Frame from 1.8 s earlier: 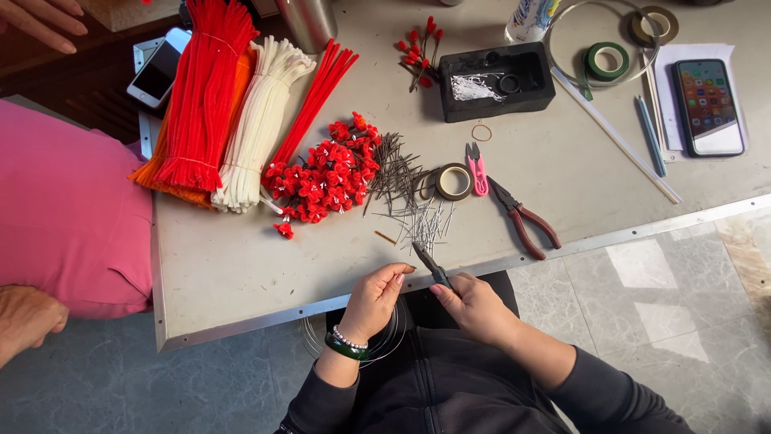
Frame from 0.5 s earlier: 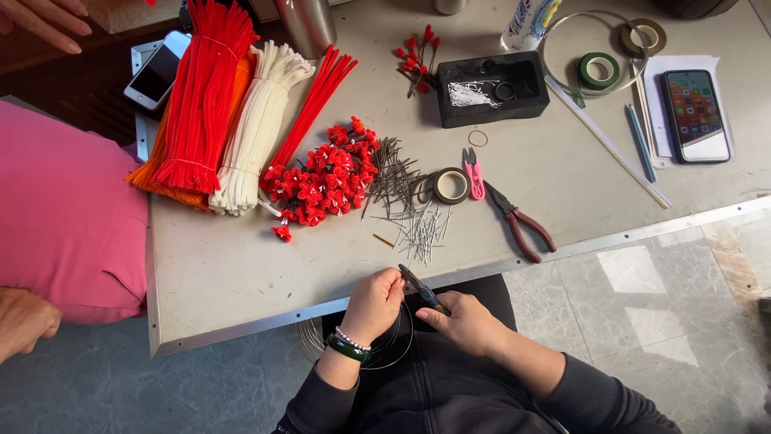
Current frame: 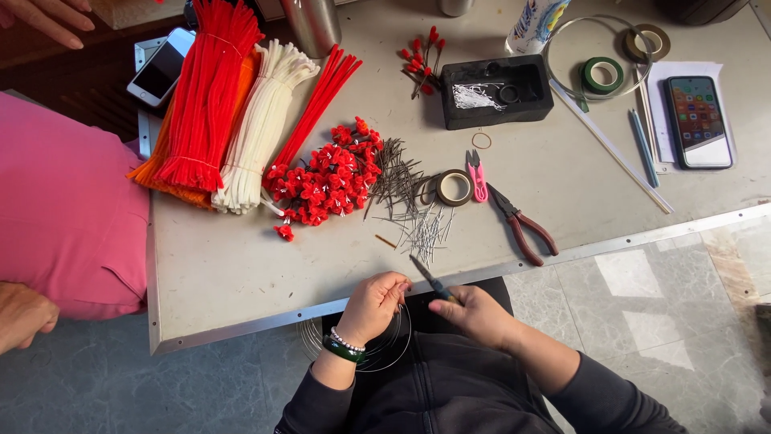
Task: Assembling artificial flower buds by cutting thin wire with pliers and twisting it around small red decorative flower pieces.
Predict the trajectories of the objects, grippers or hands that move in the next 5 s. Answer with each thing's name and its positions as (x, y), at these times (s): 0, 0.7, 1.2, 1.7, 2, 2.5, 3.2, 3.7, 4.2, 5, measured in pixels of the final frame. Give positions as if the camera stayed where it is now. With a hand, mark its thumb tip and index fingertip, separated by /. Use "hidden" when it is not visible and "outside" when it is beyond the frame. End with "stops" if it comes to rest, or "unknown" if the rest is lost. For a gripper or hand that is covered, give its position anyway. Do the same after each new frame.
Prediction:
blue-handled wire cutters: (436, 285) (428, 301) (432, 298) (425, 304) (424, 303) (430, 284) (417, 329) (395, 290) (359, 265) (373, 266)
loose coil of silver wire: (359, 335) (360, 336) (366, 338) (366, 337) (366, 336) (366, 339) (288, 402) outside (329, 400) (373, 365)
left hand: (403, 282)/(407, 290) (403, 289)/(394, 246) (401, 287)/(393, 245) (402, 295)/(395, 243) (400, 293)/(395, 241) (406, 293)/(399, 248) (307, 368)/(309, 358) outside/(258, 424) (315, 427)/(317, 406) (385, 397)/(384, 399)
right hand: (432, 307)/(452, 319) (433, 310)/(445, 329) (437, 310)/(445, 325) (421, 322)/(446, 330) (419, 323)/(451, 327) (429, 298)/(442, 317) (424, 353)/(442, 353) (403, 314)/(400, 268) (363, 286)/(366, 239) (375, 331)/(367, 317)

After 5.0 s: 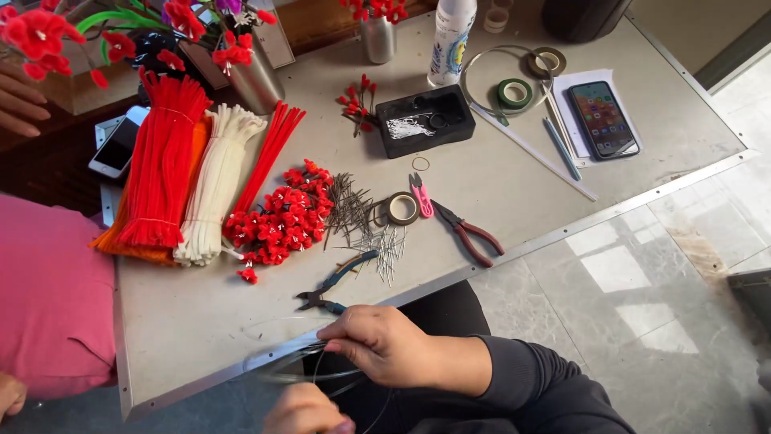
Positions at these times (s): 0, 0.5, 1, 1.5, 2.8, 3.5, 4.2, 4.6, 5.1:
loose coil of silver wire: (331, 383) (363, 377) (388, 364) (361, 388) (338, 376) (346, 374) (343, 390) (333, 395) (348, 396)
left hand: (346, 413)/(345, 414) (347, 387)/(339, 359) (357, 344)/(365, 342) (340, 373)/(349, 356) (286, 356)/(298, 338) (299, 352)/(316, 339) (304, 363)/(327, 351) (321, 358)/(329, 354) (319, 343)/(317, 346)
right hand: (329, 350)/(321, 338) (366, 339)/(365, 328) (422, 254)/(417, 264) (405, 252)/(397, 260) (375, 290)/(368, 292) (351, 300)/(345, 299) (351, 352)/(349, 358) (342, 359)/(326, 358) (353, 339)/(328, 338)

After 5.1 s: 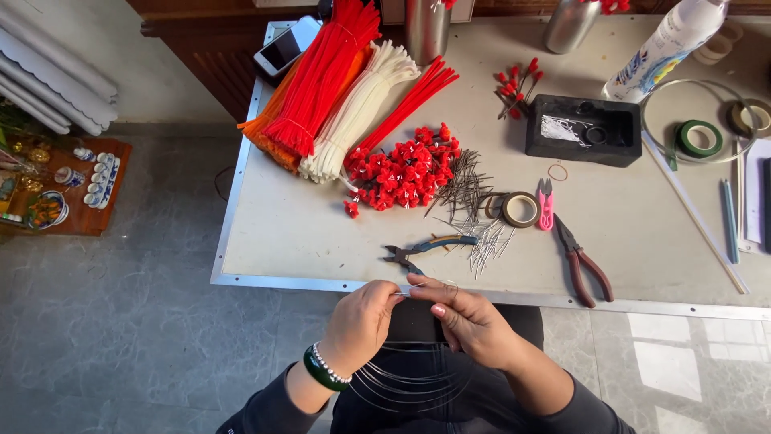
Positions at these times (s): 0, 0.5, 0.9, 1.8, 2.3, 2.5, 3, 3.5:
loose coil of silver wire: (410, 356) (413, 358) (405, 360) (333, 333) (163, 300) (152, 306) (130, 319) (178, 362)
left hand: (398, 297)/(394, 298) (405, 301)/(402, 293) (399, 311)/(413, 298) (304, 307)/(321, 302) (96, 351)/(109, 346) (88, 359)/(104, 352) (76, 383)/(87, 368) (156, 377)/(151, 372)
right hand: (436, 309)/(413, 297) (445, 310)/(421, 299) (446, 324)/(424, 320) (553, 243)/(534, 250) (602, 235)/(557, 246) (599, 233)/(533, 256) (578, 230)/(546, 249) (557, 262)/(560, 239)

